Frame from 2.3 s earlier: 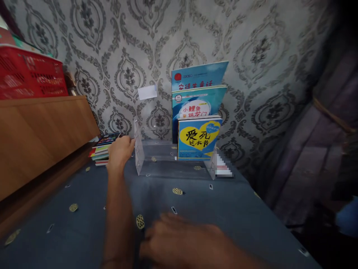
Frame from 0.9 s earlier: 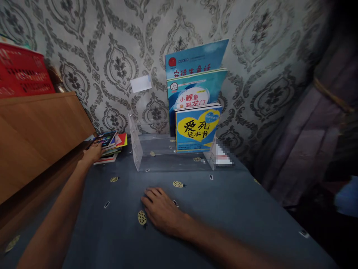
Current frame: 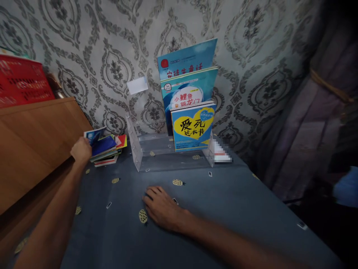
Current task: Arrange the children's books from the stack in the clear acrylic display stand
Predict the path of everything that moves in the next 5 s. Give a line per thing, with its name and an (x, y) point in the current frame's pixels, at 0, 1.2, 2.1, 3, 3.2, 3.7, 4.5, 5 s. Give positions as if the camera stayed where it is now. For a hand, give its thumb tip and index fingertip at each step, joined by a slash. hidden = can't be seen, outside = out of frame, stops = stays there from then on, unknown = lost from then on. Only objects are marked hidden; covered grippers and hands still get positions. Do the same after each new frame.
black and blue Earth book: (93, 136) (116, 197) (124, 211) (213, 219) (209, 217) (204, 213) stops
left hand: (88, 138)/(87, 140) (112, 157)/(106, 147) (123, 188)/(124, 177) (191, 176)/(195, 174) (178, 177)/(181, 177) (200, 208)/(196, 198) (183, 190)/(182, 187) (181, 190)/(180, 185)
right hand: (146, 207)/(146, 204) (145, 207)/(145, 203) (163, 200)/(161, 193) (205, 180)/(197, 176) (204, 182)/(196, 177) (202, 183)/(195, 178) (193, 194)/(183, 183) (196, 191)/(190, 180)

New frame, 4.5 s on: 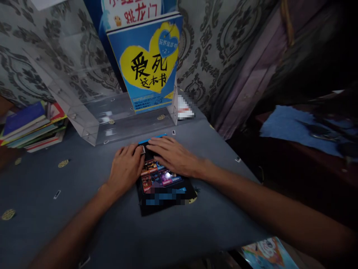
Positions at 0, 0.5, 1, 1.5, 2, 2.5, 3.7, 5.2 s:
left hand: (145, 155)/(145, 151) (143, 155)/(144, 150) (143, 154)/(144, 150) (143, 153)/(146, 147) (171, 159)/(173, 146) (170, 159)/(172, 147) (172, 163)/(177, 154) unknown
right hand: (155, 156)/(145, 147) (158, 152)/(153, 142) (161, 149)/(153, 141) (163, 142)/(153, 136) (165, 135)/(155, 130) (167, 134)/(160, 139) (180, 145)/(161, 142) (181, 150)/(164, 146)

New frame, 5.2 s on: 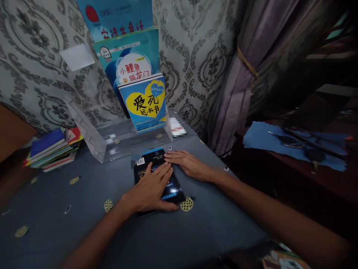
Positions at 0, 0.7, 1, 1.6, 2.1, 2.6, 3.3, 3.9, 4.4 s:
right hand: (177, 164)/(162, 160) (179, 167)/(164, 164) (179, 167)/(164, 165) (179, 167)/(164, 165) (179, 168)/(164, 170) (182, 174)/(167, 176) (185, 183)/(174, 187) (191, 201)/(176, 201) (181, 221)/(166, 217)

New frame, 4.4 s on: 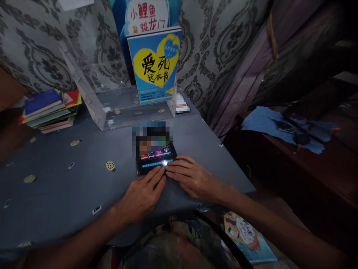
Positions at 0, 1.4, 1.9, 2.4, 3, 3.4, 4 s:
black and blue Earth book: (154, 147) (153, 149) (155, 147) (155, 150) (147, 133) (154, 144) (153, 148)
left hand: (156, 186)/(165, 177) (138, 148)/(139, 143) (138, 134)/(135, 127) (143, 141)/(139, 132) (131, 129)/(127, 115) (135, 148)/(147, 142) (134, 150)/(147, 144)
right hand: (177, 178)/(164, 175) (153, 156)/(146, 151) (159, 142)/(156, 134) (160, 142)/(159, 126) (165, 131)/(163, 127) (167, 136)/(162, 134) (168, 140)/(158, 140)

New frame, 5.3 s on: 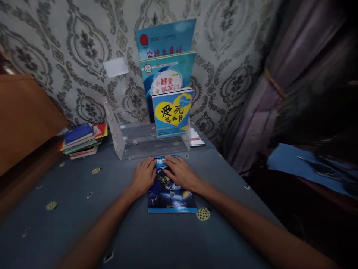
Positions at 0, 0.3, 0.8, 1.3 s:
left hand: (153, 169)/(156, 162) (153, 169)/(157, 163) (153, 169)/(157, 162) (157, 164)/(165, 158)
right hand: (164, 170)/(160, 162) (166, 169)/(162, 162) (171, 167)/(169, 160) (175, 167)/(172, 160)

